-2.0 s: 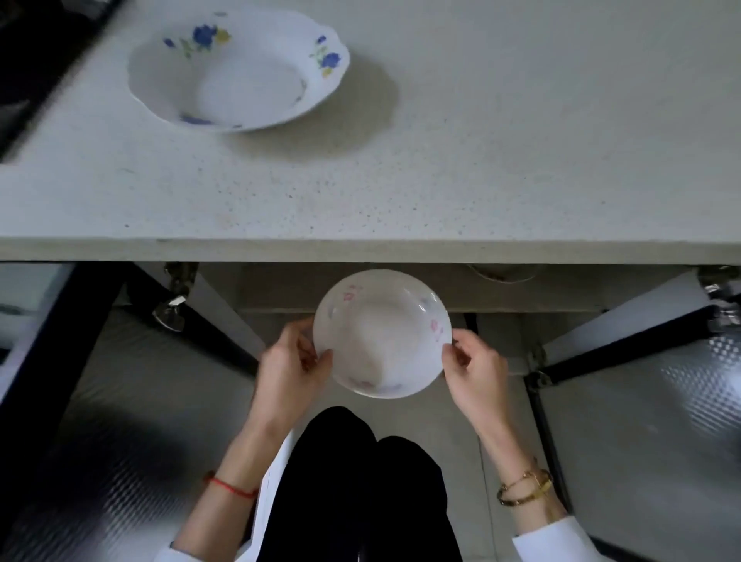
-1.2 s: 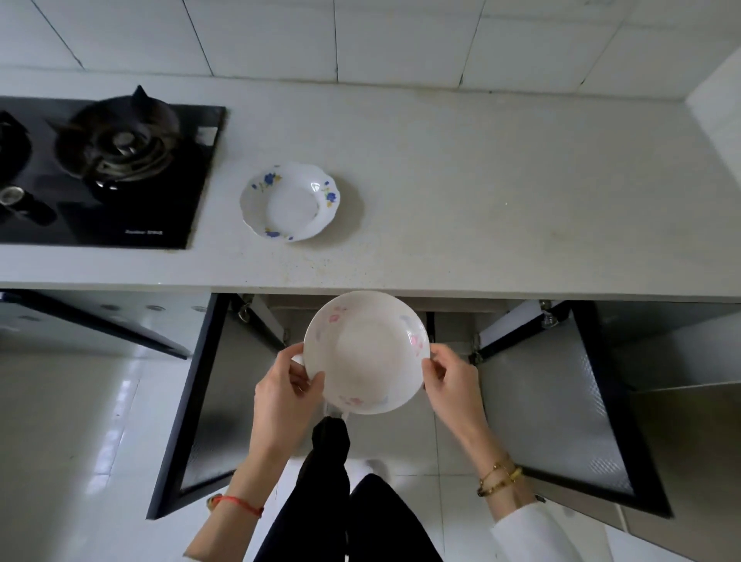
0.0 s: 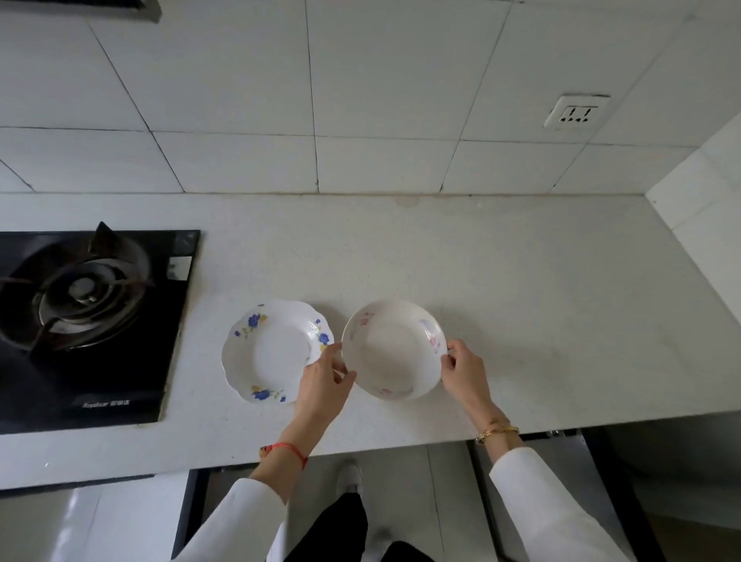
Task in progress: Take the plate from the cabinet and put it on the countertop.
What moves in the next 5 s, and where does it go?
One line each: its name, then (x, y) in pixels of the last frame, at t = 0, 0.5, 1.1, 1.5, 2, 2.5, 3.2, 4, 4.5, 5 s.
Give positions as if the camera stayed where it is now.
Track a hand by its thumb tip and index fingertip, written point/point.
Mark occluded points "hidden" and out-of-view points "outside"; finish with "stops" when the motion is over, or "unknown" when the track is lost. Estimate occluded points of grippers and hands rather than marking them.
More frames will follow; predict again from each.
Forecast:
scalloped plate with red and orange pattern: (438, 390) (438, 390) (438, 390) (438, 390) (438, 390) (438, 390) (438, 390) (438, 390) (438, 390) (434, 372)
left hand: (355, 369)/(343, 341) (356, 360)/(348, 337) (358, 363)/(348, 337) (345, 350)/(334, 331) (364, 375)/(361, 353) (454, 544)/(448, 507) outside/(460, 556) (410, 445)/(411, 433) (400, 411)/(400, 399) (402, 369)/(394, 360)
right hand: (446, 357)/(440, 354) (442, 347)/(439, 346) (438, 349)/(436, 344) (448, 344)/(453, 328) (490, 369)/(491, 344) (592, 515)/(586, 472) outside/(577, 526) (472, 435)/(472, 422) (462, 406)/(465, 393) (462, 374)/(466, 366)

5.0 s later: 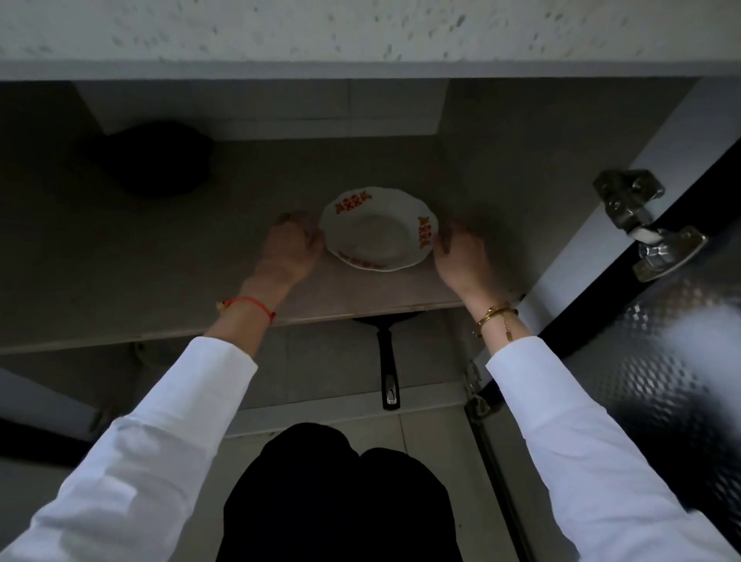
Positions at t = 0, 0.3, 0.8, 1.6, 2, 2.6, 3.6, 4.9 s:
scalloped plate with red and orange pattern: (379, 228) (378, 228) (377, 251) (342, 333) (340, 355) (295, 325) hidden hidden
left hand: (317, 231)/(305, 223) (326, 236)/(317, 237) (324, 266)/(322, 266) (271, 354)/(264, 325) (268, 375)/(256, 340) (225, 389)/(217, 343) unknown
right hand: (436, 232)/(444, 228) (424, 239)/(426, 244) (430, 264)/(421, 261) (421, 330)/(413, 310) (429, 349)/(421, 326) (418, 357)/(409, 336) unknown

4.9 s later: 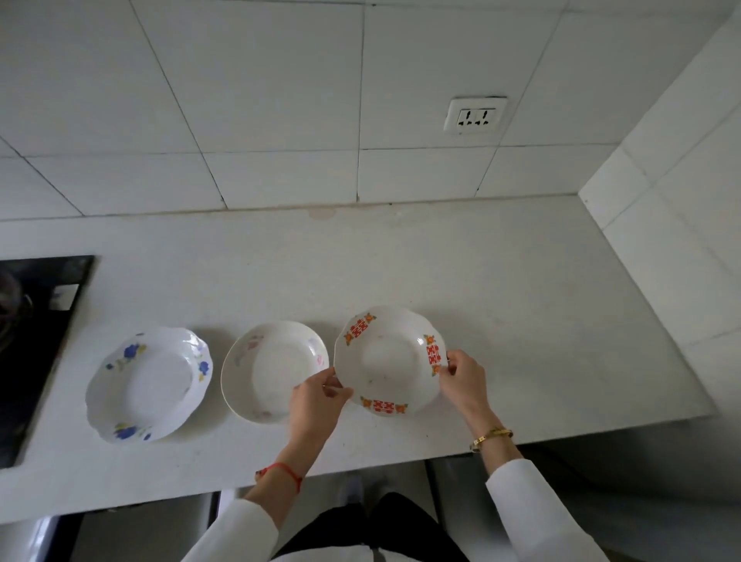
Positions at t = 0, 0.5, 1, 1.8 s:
left hand: (352, 392)/(353, 381) (353, 384)/(350, 369) (352, 387)/(347, 368) (347, 388)/(340, 365)

